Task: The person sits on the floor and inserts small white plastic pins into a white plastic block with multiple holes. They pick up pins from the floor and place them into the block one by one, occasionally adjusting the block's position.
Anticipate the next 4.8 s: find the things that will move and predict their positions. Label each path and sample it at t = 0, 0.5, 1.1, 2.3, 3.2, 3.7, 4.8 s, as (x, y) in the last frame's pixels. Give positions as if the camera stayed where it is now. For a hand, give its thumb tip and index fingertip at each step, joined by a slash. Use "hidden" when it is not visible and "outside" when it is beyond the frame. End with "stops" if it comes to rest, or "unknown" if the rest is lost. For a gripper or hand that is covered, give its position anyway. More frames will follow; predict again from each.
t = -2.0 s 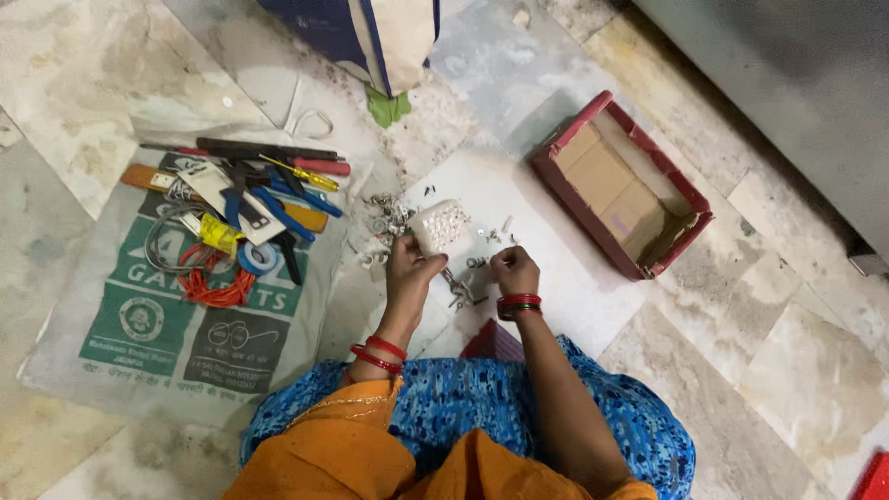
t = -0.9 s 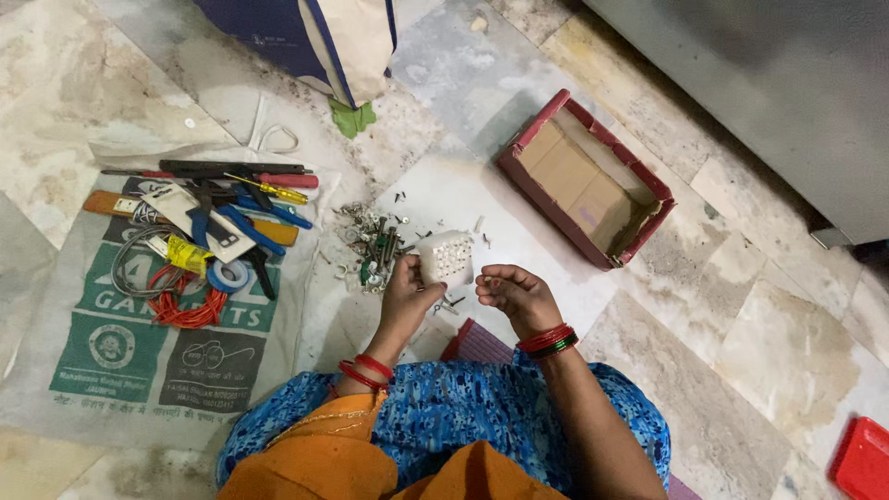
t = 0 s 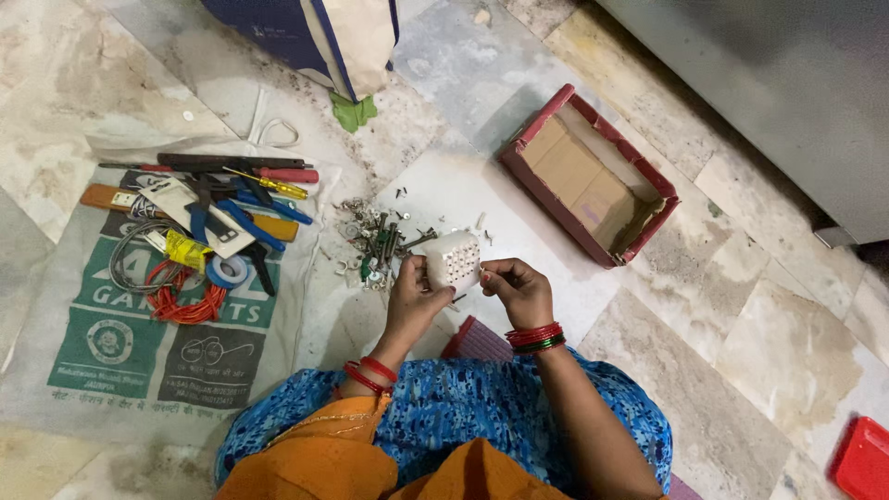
white plastic block with holes: (453, 261) (454, 264) (453, 264) (414, 243) (449, 254) (455, 270) (459, 268)
small white plastic pin: hidden hidden hidden hidden (511, 286) (481, 277) (489, 281)
left hand: (451, 290)/(431, 262) (454, 294)/(442, 261) (452, 295)/(440, 263) (420, 270)/(410, 248) (443, 284)/(439, 248) (447, 296)/(447, 263) (453, 297)/(444, 262)
right hand: (485, 275)/(484, 267) (484, 275)/(484, 268) (484, 275)/(485, 268) (472, 271)/(470, 266) (521, 283)/(516, 280) (488, 284)/(489, 275) (495, 286)/(495, 277)

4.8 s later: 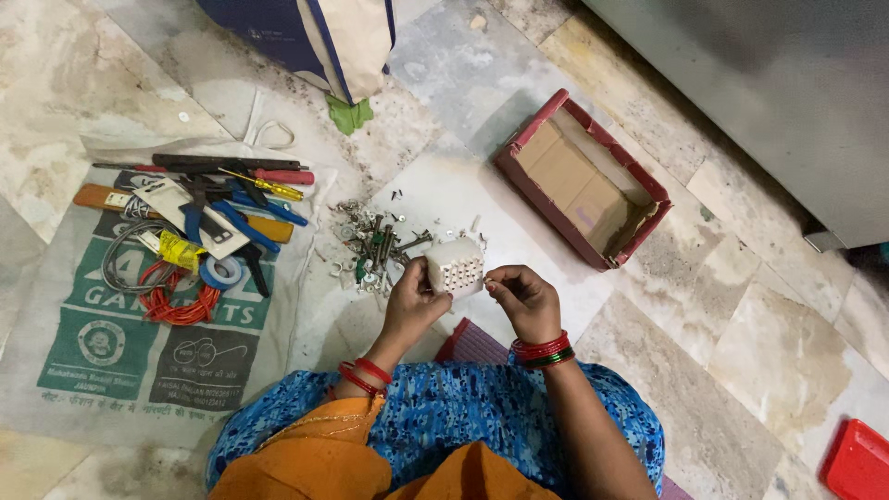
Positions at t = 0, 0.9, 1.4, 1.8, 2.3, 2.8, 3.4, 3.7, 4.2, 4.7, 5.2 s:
white plastic block with holes: (456, 268) (458, 268) (461, 271) (463, 277) (463, 278) (463, 280) (461, 281) (457, 278) (416, 240) (408, 237) (406, 238)
left hand: (449, 296)/(440, 262) (451, 297)/(438, 261) (453, 300)/(442, 263) (454, 306)/(446, 269) (453, 307)/(445, 270) (451, 307)/(445, 269) (452, 308)/(446, 274) (452, 306)/(444, 275) (418, 266)/(409, 247) (411, 263)/(402, 246) (408, 263)/(400, 248)
right hand: (491, 286)/(491, 277) (490, 285)/(492, 276) (492, 286)/(494, 279) (497, 286)/(498, 281) (496, 290)/(500, 279) (494, 294)/(499, 288) (490, 291)/(492, 287) (492, 291)/(491, 283) (485, 271)/(484, 264) (467, 265)/(457, 258) (468, 265)/(473, 262)

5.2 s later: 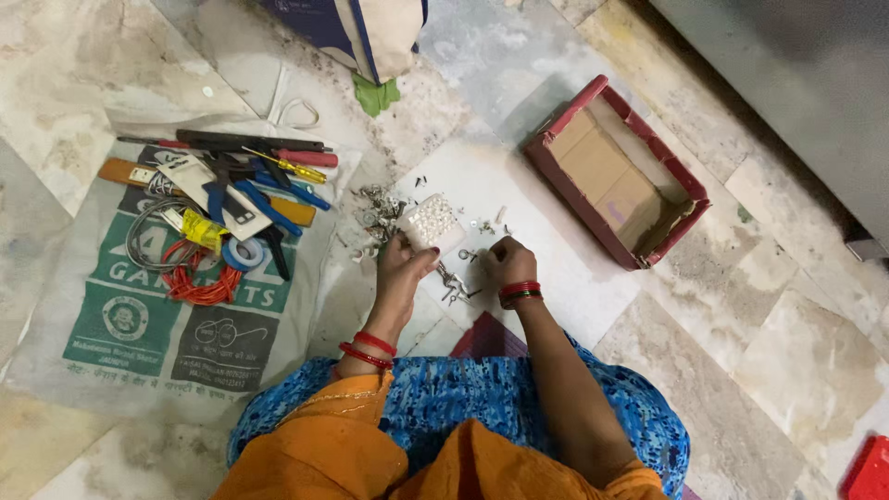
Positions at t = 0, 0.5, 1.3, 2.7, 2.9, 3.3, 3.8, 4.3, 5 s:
white plastic block with holes: (432, 225) (438, 222) (435, 223) (445, 231) (447, 230) (465, 236) stops
small white plastic pin: (489, 253) (489, 271) hidden hidden hidden hidden hidden hidden hidden
small white plastic pin: hidden hidden hidden (451, 301) (469, 278) stops
left hand: (433, 250)/(426, 235) (440, 249)/(431, 231) (438, 249)/(428, 229) (447, 265)/(433, 234) (451, 262)/(434, 230) (461, 268)/(447, 235) (443, 245)/(439, 250) (454, 257)/(441, 238) (457, 258)/(436, 239)
right hand: (490, 254)/(495, 252) (503, 274)/(494, 267) (469, 304)/(468, 297) (452, 313)/(451, 302) (473, 284)/(473, 277) (475, 271)/(473, 261) (475, 275)/(472, 266) stops

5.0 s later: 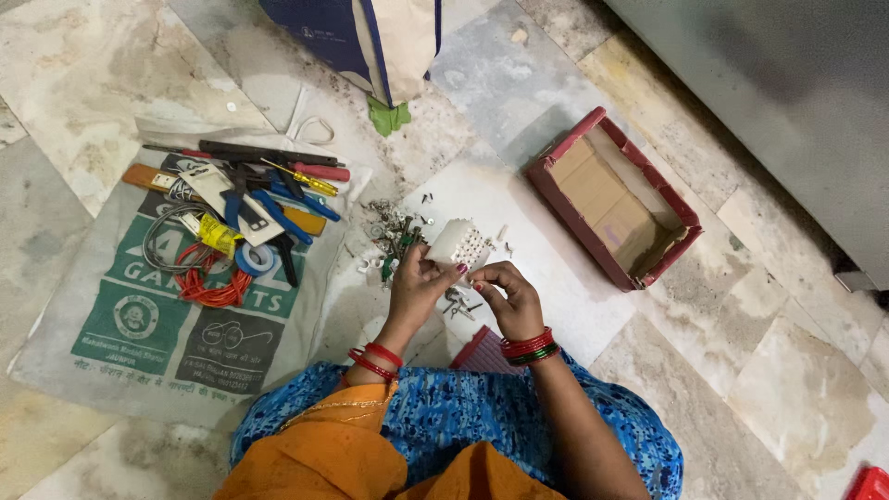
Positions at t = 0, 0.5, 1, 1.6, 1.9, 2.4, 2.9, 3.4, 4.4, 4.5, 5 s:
white plastic block with holes: (460, 247) (461, 249) (463, 253) (457, 249) (442, 243) (439, 239) (441, 239) stops
left hand: (457, 267)/(438, 249) (460, 271)/(442, 253) (461, 276)/(442, 258) (454, 275)/(437, 251) (443, 270)/(425, 245) (435, 263)/(424, 242) (427, 263)/(429, 231) stops
right hand: (476, 285)/(473, 279) (474, 286)/(476, 280) (474, 285)/(479, 281) (469, 289)/(478, 281) (491, 276)/(495, 272) (477, 295)/(477, 290) (504, 285)/(503, 283) (501, 289)/(501, 288) (511, 284)/(510, 282) (502, 287)/(505, 286) (485, 294)/(489, 289)

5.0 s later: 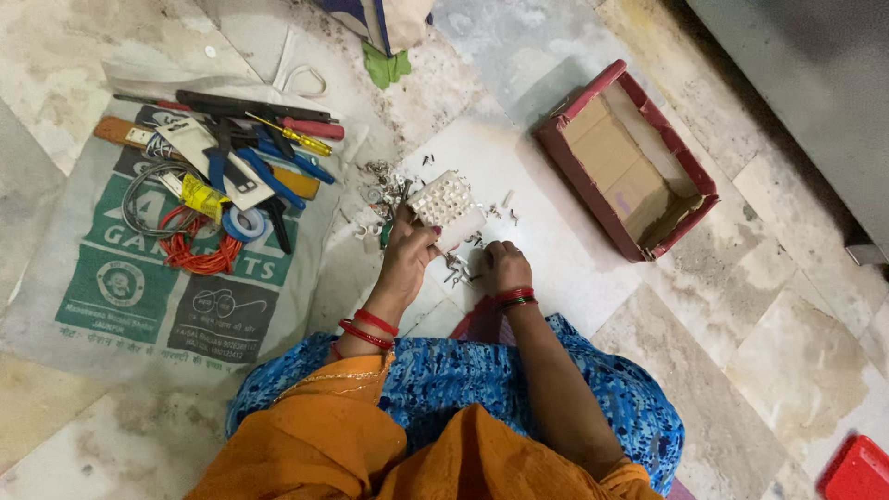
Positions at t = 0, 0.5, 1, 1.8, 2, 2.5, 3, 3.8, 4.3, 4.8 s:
white plastic block with holes: (446, 208) (448, 209) (472, 227) (474, 228) (475, 229) (474, 229) (473, 227) (445, 211) stops
thin dark metal screw: hidden (491, 252) (479, 274) (487, 261) (486, 261) (482, 258) (481, 257) hidden hidden hidden
left hand: (433, 231)/(431, 193) (441, 232)/(432, 205) (471, 250)/(456, 225) (473, 252)/(457, 224) (474, 254)/(457, 227) (476, 256)/(457, 228) (472, 254)/(456, 226) (436, 233)/(427, 211) (442, 231)/(428, 206) (449, 234)/(426, 205)
right hand: (484, 259)/(488, 254) (495, 252)/(494, 247) (497, 269)/(498, 263) (492, 261)/(510, 260) (492, 260)/(509, 262) (487, 264)/(493, 264) (488, 261)/(491, 254) (492, 246)/(493, 244) (486, 234)/(492, 235) (475, 238)/(478, 234)

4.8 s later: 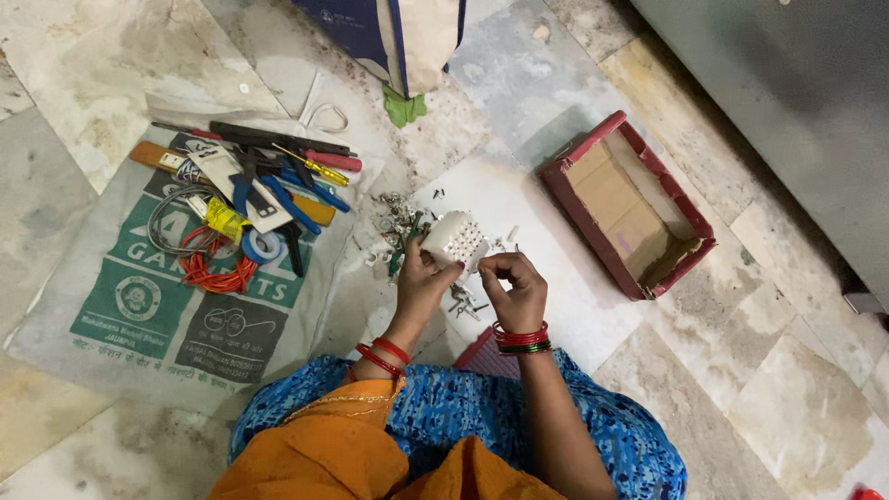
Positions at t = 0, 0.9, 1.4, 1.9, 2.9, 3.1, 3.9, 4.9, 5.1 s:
small white plastic pin: hidden hidden hidden hidden hidden hidden (494, 266) (477, 269) (475, 269)
left hand: (459, 264)/(437, 236) (464, 267)/(439, 237) (462, 267)/(436, 238) (462, 269)/(437, 239) (450, 268)/(429, 246) (442, 255)/(423, 233) (446, 258)/(431, 238) (458, 268)/(435, 235) (460, 268)/(439, 234)
right hand: (483, 269)/(487, 265) (482, 268)/(500, 264) (477, 270)/(491, 267) (478, 271)/(493, 262) (512, 259)/(518, 255) (514, 271)/(516, 269) (497, 271)/(497, 265) (485, 268)/(490, 263) (484, 269)/(489, 264)

